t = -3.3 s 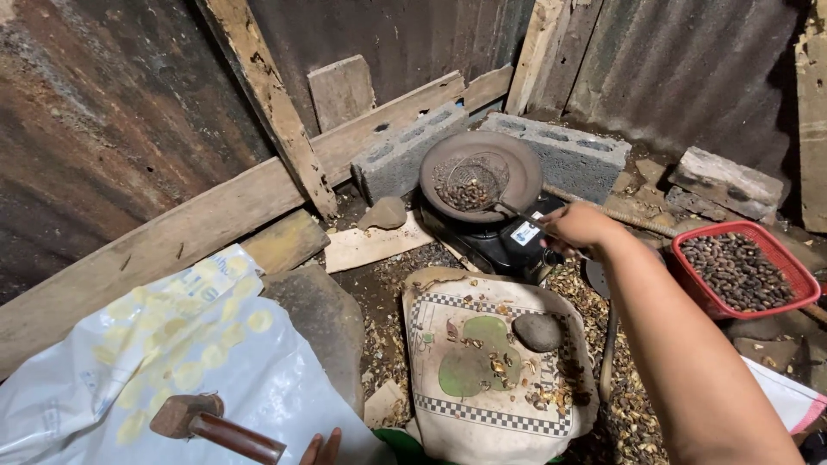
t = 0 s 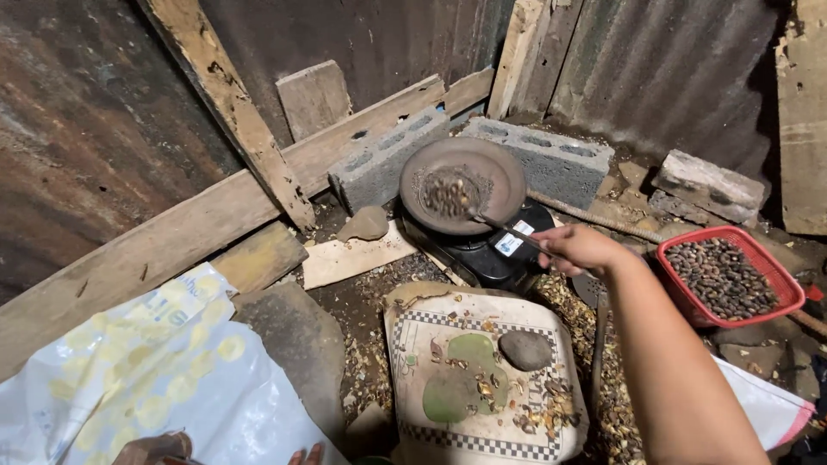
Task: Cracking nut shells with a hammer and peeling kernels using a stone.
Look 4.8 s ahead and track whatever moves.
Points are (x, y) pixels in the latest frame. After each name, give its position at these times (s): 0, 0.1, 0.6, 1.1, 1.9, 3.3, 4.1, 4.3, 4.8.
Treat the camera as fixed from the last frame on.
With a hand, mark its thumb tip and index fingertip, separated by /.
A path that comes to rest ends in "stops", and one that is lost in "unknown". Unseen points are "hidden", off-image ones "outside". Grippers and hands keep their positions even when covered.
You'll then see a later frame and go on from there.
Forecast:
smooth oval gray stone: (525, 349) (525, 349) hidden hidden (515, 345) (480, 339) (477, 354) (464, 345) (466, 334)
small handful of roasted nuts: hidden hidden hidden (463, 201) hidden hidden hidden (456, 370) (436, 365)
right hand: (547, 242)/(529, 237) (553, 241)/(535, 238) (437, 190)/(464, 184) (459, 191)/(462, 193) (522, 373)/(508, 336) (477, 353)/(475, 323) (474, 361)/(468, 338) (465, 358)/(460, 330) (463, 336)/(466, 312)

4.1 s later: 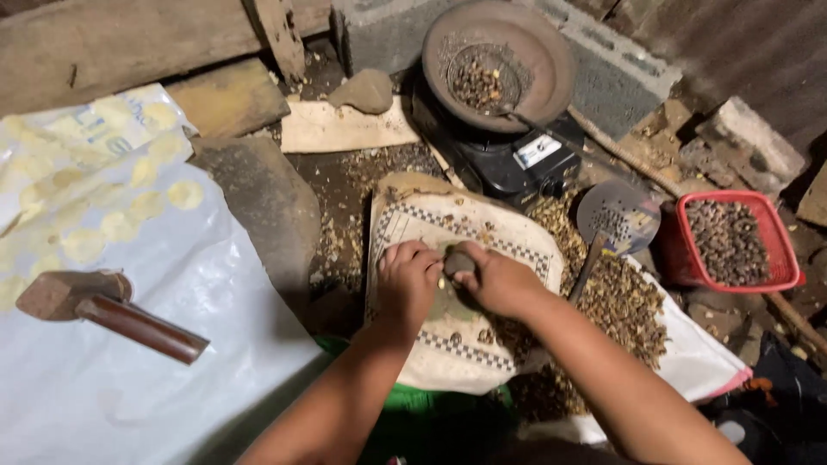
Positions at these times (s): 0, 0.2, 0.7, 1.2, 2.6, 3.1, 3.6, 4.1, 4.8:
smooth oval gray stone: (460, 262) (449, 251) (451, 240) (448, 244) (443, 246) (436, 237) (440, 244) (424, 236) (480, 208)
small handful of roasted nuts: hidden (436, 274) (416, 265) (422, 267) (424, 263) (399, 256) (434, 272) stops
left hand: (430, 263)/(433, 253) (436, 272)/(432, 254) (410, 265)/(413, 252) (418, 268)/(418, 254) (424, 263)/(418, 250) (397, 264)/(398, 251) (414, 282)/(392, 247) (416, 283)/(393, 244) (419, 283)/(396, 241)
right hand: (458, 270)/(456, 244) (449, 264)/(451, 234) (450, 241)/(459, 216) (452, 259)/(454, 231) (443, 266)/(448, 237) (432, 243)/(440, 217) (438, 258)/(446, 226) (422, 245)/(429, 221) (495, 242)/(488, 216)

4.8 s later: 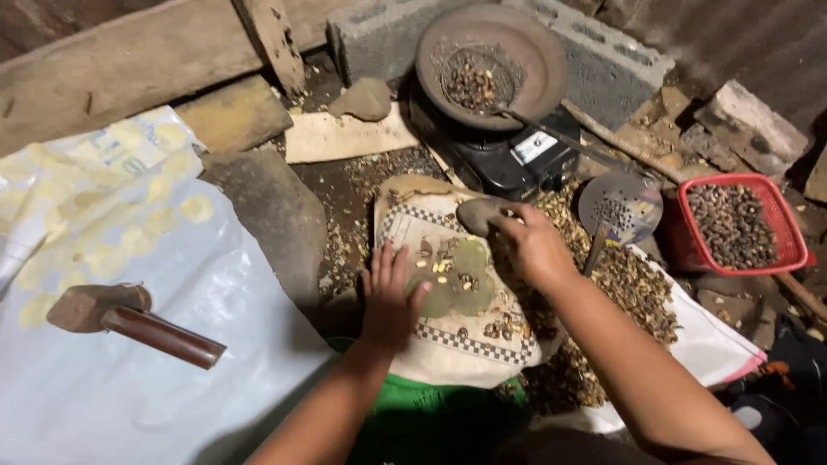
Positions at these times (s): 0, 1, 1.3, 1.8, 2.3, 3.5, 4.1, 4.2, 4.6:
iron hammer with brown handle: (128, 322) (128, 322) (128, 322) (128, 322) (128, 322) (227, 223) (200, 192) (215, 217) (205, 208)
small handful of roasted nuts: (445, 270) (449, 278) (432, 265) (401, 277) (201, 197) hidden hidden hidden hidden
left hand: (427, 290)/(403, 250) (443, 279)/(446, 268) (429, 269)/(425, 262) (395, 259)/(412, 258) (231, 185)/(250, 165) (158, 283)/(160, 271) (197, 255)/(203, 249) (184, 261)/(187, 258) (150, 291)/(147, 278)
right hand: (499, 247)/(490, 222) (466, 298)/(460, 284) (453, 304)/(454, 297) (442, 288)/(443, 282) (297, 291)/(289, 278) (212, 247)/(240, 226) (178, 225)/(215, 205) (187, 242)/(220, 218) (195, 233)/(229, 215)

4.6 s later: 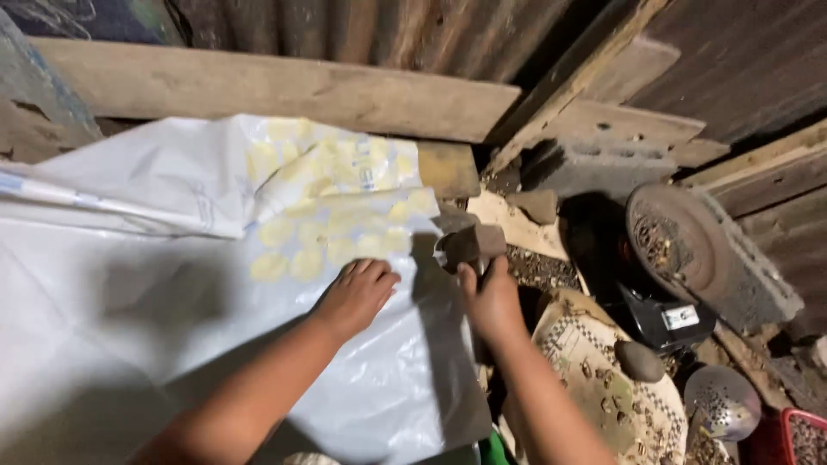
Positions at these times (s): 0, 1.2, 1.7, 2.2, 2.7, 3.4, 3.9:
iron hammer with brown handle: (474, 249) (437, 241) (498, 221) (443, 247) (410, 261) (404, 253) (476, 238)
small handful of roasted nuts: hidden hidden hidden hidden (367, 280) (341, 288) hidden
left hand: (393, 293)/(395, 281) (361, 291)/(375, 277) (389, 265)/(389, 251) (366, 297)/(369, 280) (365, 285)/(364, 281) (340, 294)/(341, 288) (373, 290)/(365, 283)
right hand: (463, 267)/(487, 262) (424, 264)/(444, 255) (466, 243)/(487, 233) (427, 266)/(454, 254) (405, 282)/(427, 271) (395, 279)/(420, 268) (450, 270)/(457, 266)

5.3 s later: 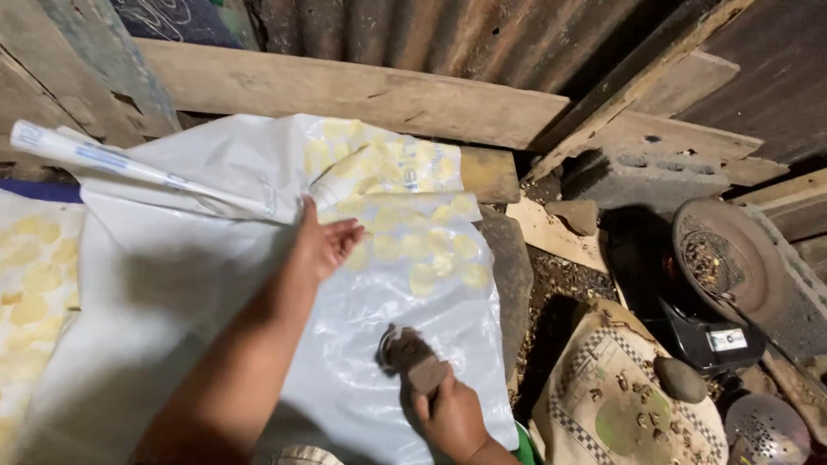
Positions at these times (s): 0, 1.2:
iron hammer with brown handle: (417, 367) (435, 341)
white plastic sheet: (278, 284) (317, 241)
left hand: (306, 199)/(353, 225) (384, 122)/(393, 108)
right hand: (419, 394)/(442, 361) (435, 368)/(457, 344)

